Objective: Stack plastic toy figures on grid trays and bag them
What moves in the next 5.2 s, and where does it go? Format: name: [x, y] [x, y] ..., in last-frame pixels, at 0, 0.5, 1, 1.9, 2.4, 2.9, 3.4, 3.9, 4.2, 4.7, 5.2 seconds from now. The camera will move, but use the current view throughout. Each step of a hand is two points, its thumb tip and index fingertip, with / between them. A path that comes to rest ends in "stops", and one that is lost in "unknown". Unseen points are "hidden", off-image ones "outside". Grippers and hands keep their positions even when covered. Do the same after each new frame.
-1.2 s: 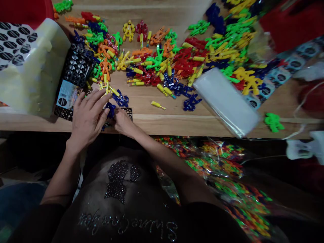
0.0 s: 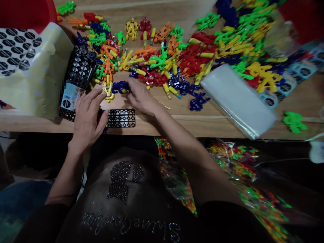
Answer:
blue toy figure: [120, 87] [108, 102] hidden hidden hidden hidden hidden hidden hidden hidden hidden
orange toy figure: [107, 69] [107, 69] [107, 69] [112, 73] [112, 119] [105, 130] stops
red toy figure: hidden hidden hidden hidden hidden hidden hidden hidden [143, 81] [132, 90] [110, 111]
left hand: [108, 112]/[110, 95] [108, 112]/[110, 89] [110, 111]/[114, 100] [103, 112]/[107, 102] [101, 111]/[109, 97] [109, 111]/[112, 97] [108, 111]/[111, 99] [108, 111]/[112, 97] [109, 112]/[113, 99] [104, 110]/[110, 96] [104, 111]/[111, 95]
right hand: [123, 94]/[119, 89] [110, 111]/[105, 107] [108, 112]/[102, 111] [118, 76]/[116, 71] [116, 127]/[107, 121] [116, 113]/[108, 108] [169, 89]/[164, 86] [134, 73]/[133, 64] [143, 94]/[136, 96] [134, 103]/[132, 95] [109, 120]/[104, 116]

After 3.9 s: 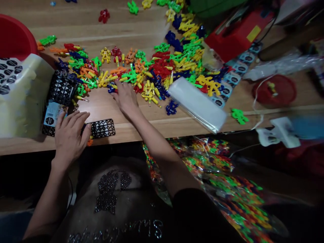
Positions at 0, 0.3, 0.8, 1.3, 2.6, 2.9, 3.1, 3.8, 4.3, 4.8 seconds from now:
red toy figure: hidden [122, 97] [113, 105] [95, 125] hidden hidden hidden hidden hidden hidden
green toy figure: [129, 76] [129, 76] [129, 76] [129, 76] [95, 117] hidden hidden hidden hidden hidden
blue toy figure: hidden hidden hidden hidden [115, 97] [115, 97] [117, 93] [130, 96] stops
right hand: [114, 91]/[112, 84] [124, 108]/[118, 110] [116, 116]/[114, 109] [95, 133]/[90, 130] [96, 125]/[88, 121] unknown

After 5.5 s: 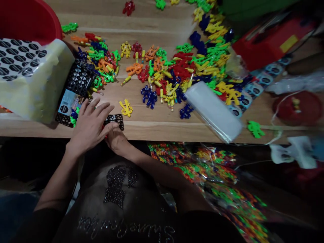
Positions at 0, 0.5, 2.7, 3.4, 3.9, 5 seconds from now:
orange toy figure: hidden hidden [124, 103] [138, 102] [146, 108] [102, 119]
green toy figure: hidden hidden [117, 100] [117, 100] [113, 100] [142, 115]
left hand: [116, 121]/[113, 108] [107, 119]/[108, 113] [110, 119]/[110, 112] [104, 120]/[108, 113] [120, 114]/[123, 99] [106, 118]/[105, 102]
right hand: [105, 135]/[99, 128] [132, 92]/[129, 91] [111, 74]/[103, 78] [133, 116]/[132, 115] [149, 119]/[147, 109] [104, 130]/[98, 125]

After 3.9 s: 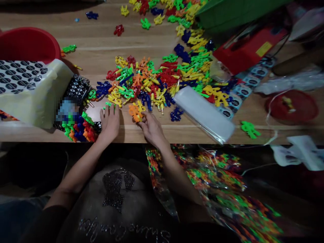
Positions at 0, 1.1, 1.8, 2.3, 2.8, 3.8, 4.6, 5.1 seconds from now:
orange toy figure: [135, 112] [96, 123] hidden hidden hidden hidden hidden hidden
green toy figure: [108, 106] [133, 118] stops
red toy figure: hidden hidden [139, 97] [128, 99] [100, 118] hidden hidden hidden
green toy figure: [126, 92] [126, 92] [126, 92] [126, 92] [126, 92] [120, 111] [104, 129] hidden
left hand: [114, 118]/[116, 105] [96, 121]/[97, 108] [98, 119]/[100, 112] [94, 118]/[100, 108] [96, 118]/[101, 104] [100, 118]/[102, 110] [97, 119]/[103, 108] [105, 122]/[106, 111]
right hand: [141, 123]/[139, 113] [100, 134]/[94, 129] [132, 102]/[134, 101] [122, 110]/[121, 103] [100, 125]/[94, 118] [118, 102]/[113, 104] [108, 136]/[103, 125] unknown

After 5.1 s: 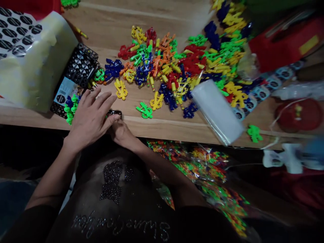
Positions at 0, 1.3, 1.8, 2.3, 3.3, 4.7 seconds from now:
blue toy figure: hidden [141, 71] [145, 60] [138, 74] [132, 84] hidden
yellow plastic peg: hidden [149, 81] [156, 81] [145, 81] [142, 87] hidden
left hand: [117, 113]/[117, 98] [132, 72]/[137, 74] [146, 59]/[144, 61] [146, 72]/[143, 74] [137, 88]/[137, 81] [111, 106]/[121, 98]

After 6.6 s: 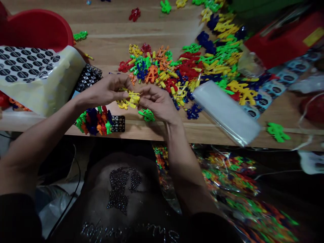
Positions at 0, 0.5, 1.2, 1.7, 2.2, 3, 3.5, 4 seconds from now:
yellow toy figure: [132, 99] [124, 97] hidden hidden hidden hidden hidden hidden
yellow toy figure: [124, 104] [124, 104] [124, 104] [124, 100] [128, 116] [118, 120] [111, 123] [111, 123]
yellow plastic peg: hidden [154, 87] [154, 87] [154, 87] [154, 87] [154, 87] [144, 92] [144, 87]
left hand: [134, 100]/[131, 95] [121, 98]/[125, 92] [116, 112]/[123, 106] [115, 108]/[120, 106] [116, 113]/[126, 104] [124, 120]/[127, 107] [133, 80]/[132, 74] unknown
right hand: [138, 101]/[136, 97] [125, 105]/[122, 96] [114, 119]/[107, 114] [118, 90]/[113, 92] [126, 125]/[119, 118] [125, 119]/[118, 118] [147, 93]/[142, 92] [145, 92]/[140, 85]

